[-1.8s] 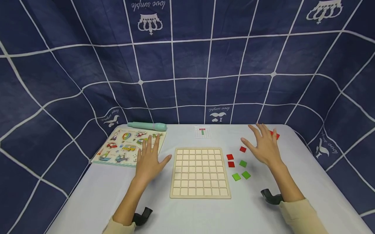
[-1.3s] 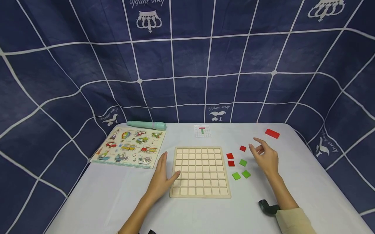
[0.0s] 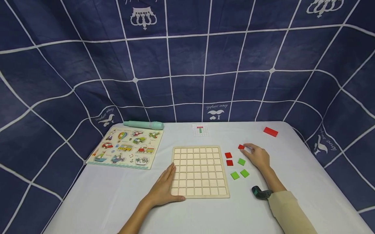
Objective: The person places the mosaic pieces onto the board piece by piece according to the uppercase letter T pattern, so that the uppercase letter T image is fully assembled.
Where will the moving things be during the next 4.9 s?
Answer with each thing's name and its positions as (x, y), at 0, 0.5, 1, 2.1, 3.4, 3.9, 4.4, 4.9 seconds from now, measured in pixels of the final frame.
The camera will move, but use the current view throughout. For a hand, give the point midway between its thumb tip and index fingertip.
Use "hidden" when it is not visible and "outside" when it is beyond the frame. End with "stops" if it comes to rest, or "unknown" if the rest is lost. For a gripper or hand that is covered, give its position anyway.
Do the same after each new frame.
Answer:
red square mosaic tile: (241, 147) (241, 147) (222, 155) (203, 156) stops
right hand: (243, 149) (242, 150) (223, 157) (203, 157) (231, 156) (231, 156) unknown

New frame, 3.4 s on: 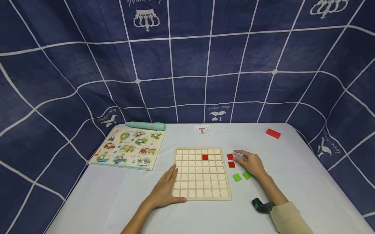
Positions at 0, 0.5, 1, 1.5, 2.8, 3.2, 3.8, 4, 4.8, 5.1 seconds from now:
red square mosaic tile: (230, 157) (230, 157) (230, 157) (230, 157) (231, 157) (224, 161) (203, 161) (200, 157) stops

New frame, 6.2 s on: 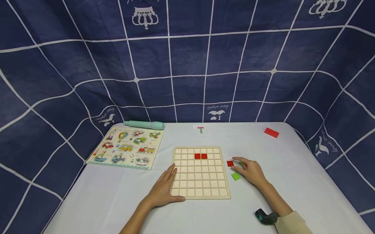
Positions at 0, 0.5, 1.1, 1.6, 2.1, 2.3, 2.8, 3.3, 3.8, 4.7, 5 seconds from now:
red square mosaic tile: (230, 164) (230, 164) (230, 164) (230, 163) (230, 163) (230, 163) (215, 167) (197, 163) (191, 155) stops
right hand: (231, 166) (231, 166) (231, 167) (231, 167) (232, 167) (231, 166) (216, 169) (196, 165) (190, 156) stops

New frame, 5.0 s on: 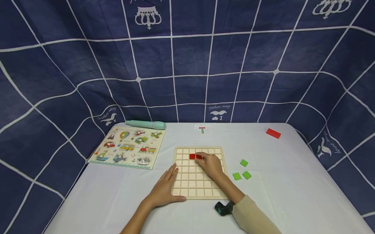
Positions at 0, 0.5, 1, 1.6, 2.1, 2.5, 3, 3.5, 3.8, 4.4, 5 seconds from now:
green square mosaic tile: (244, 163) (244, 163) (244, 163) (244, 163) (244, 163) (244, 163) (244, 161) (228, 163) (213, 164) (199, 161) (199, 162)
right hand: (194, 158) (223, 161) (246, 164) (245, 165) (245, 165) (245, 166) (245, 164) (228, 165) (213, 166) (198, 163) (197, 164)

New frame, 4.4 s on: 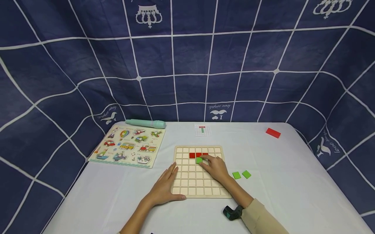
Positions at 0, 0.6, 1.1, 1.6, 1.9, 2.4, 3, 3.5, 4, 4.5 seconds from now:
right hand: (198, 162) (197, 163) (197, 163) (198, 163) (205, 167) (231, 173) (237, 175) stops

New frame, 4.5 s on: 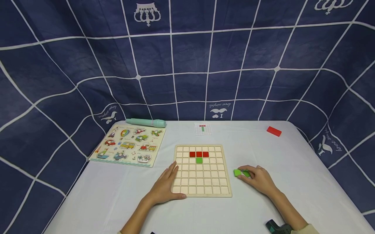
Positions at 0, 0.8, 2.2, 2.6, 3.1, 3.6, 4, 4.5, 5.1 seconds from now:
green square mosaic tile: (237, 172) (214, 169) (199, 166) stops
right hand: (238, 176) (214, 172) (198, 169) (200, 170) (223, 177) (245, 176) (245, 176) (247, 177) (250, 178)

